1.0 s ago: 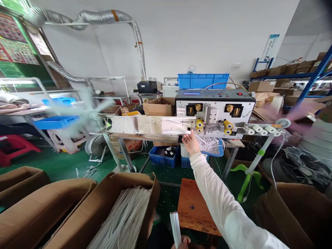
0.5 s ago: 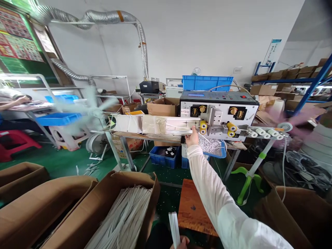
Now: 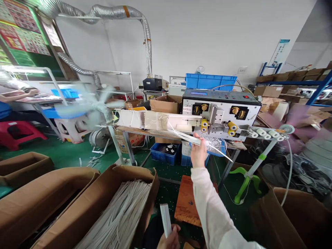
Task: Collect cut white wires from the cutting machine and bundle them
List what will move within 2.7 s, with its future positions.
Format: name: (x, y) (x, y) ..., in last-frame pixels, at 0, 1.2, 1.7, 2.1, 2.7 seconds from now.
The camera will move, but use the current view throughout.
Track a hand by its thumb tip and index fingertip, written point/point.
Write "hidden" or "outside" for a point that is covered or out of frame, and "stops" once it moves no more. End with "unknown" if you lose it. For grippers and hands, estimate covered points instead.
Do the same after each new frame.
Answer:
large bundle of white wires: (167, 223) (197, 232) (201, 236) (194, 235) (196, 234)
small bunch of cut white wires: (190, 139) (207, 218) hidden hidden hidden
left hand: (173, 223)/(177, 228) (201, 206)/(208, 210) (204, 212)/(207, 210) (194, 203)/(193, 204) (197, 205)/(197, 204)
right hand: (203, 139)/(199, 139) (198, 190)/(195, 196) (200, 177)/(194, 180) (227, 205)/(221, 210) (194, 207)/(204, 216)

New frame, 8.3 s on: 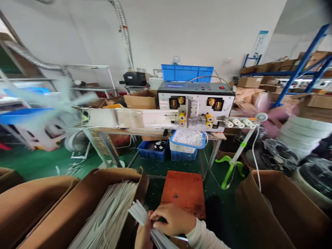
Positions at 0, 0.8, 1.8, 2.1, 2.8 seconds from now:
large bundle of white wires: (155, 232) (148, 222) hidden hidden (175, 233)
small bunch of cut white wires: (158, 126) (158, 126) (158, 126) (160, 124) (175, 205)
left hand: (156, 211)/(153, 214) (149, 206)/(151, 207) unknown
right hand: (156, 229)/(151, 224) (167, 135)/(169, 133) (170, 123)/(171, 123) (170, 121)/(169, 121) (166, 185)/(167, 196)

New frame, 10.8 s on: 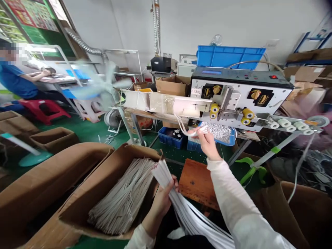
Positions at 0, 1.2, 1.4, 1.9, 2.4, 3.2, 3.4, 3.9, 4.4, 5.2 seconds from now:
large bundle of white wires: (184, 211) (208, 224) (215, 208) (244, 130) (222, 123) (186, 139) (175, 146) (151, 184) (184, 226) (190, 197)
left hand: (175, 179)/(176, 178) (206, 185)/(206, 180) (212, 166)/(209, 163) (254, 117)/(261, 119) (234, 101)/(240, 101) (197, 131)/(199, 135) (187, 136)/(185, 139) (140, 171)/(137, 177) (181, 205)/(178, 194) (205, 160)/(200, 161)
right hand: (199, 129)/(192, 131) (196, 167)/(191, 153) (215, 159)/(208, 144) (232, 156)/(230, 130) (196, 170)/(198, 165) (205, 174)/(206, 173) (207, 175)/(206, 174) (210, 183)/(207, 181) (222, 199)/(223, 203) (190, 189)/(189, 173)

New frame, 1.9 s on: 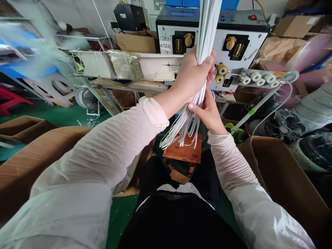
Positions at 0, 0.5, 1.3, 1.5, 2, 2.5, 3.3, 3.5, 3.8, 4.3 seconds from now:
large bundle of white wires: (201, 76) (189, 79) (159, 105) (148, 113) (128, 149) (163, 174) (164, 153) (170, 114) (176, 98) (174, 87)
left hand: (211, 58)/(214, 57) (193, 43)/(197, 39) (158, 87)/(159, 89) (147, 93)/(145, 97) (107, 136)/(105, 142) (158, 160)/(157, 154) (175, 120)/(173, 123) (177, 85)/(174, 89) (176, 60)/(176, 64) (171, 64)/(168, 69)
right hand: (189, 106)/(193, 83) (173, 133)/(175, 129) (185, 138)/(186, 137) (187, 139)/(187, 138) (189, 144)/(187, 143) (196, 152)/(196, 155) (164, 147)/(165, 136) (152, 144)/(153, 144) (160, 141)/(161, 142) (184, 135)/(184, 140)

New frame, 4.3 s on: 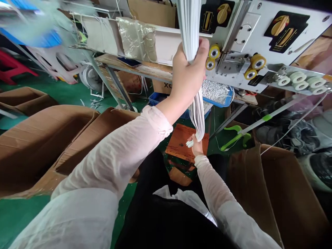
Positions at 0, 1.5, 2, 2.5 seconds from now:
large bundle of white wires: (194, 76) (138, 125) (161, 184) (151, 186)
left hand: (205, 40)/(201, 46) (114, 108)/(114, 117) (112, 171)/(112, 172) (198, 162)/(197, 163)
right hand: (193, 134)/(191, 140) (196, 137)/(196, 143) (203, 164)/(205, 168) (198, 154)/(199, 155)

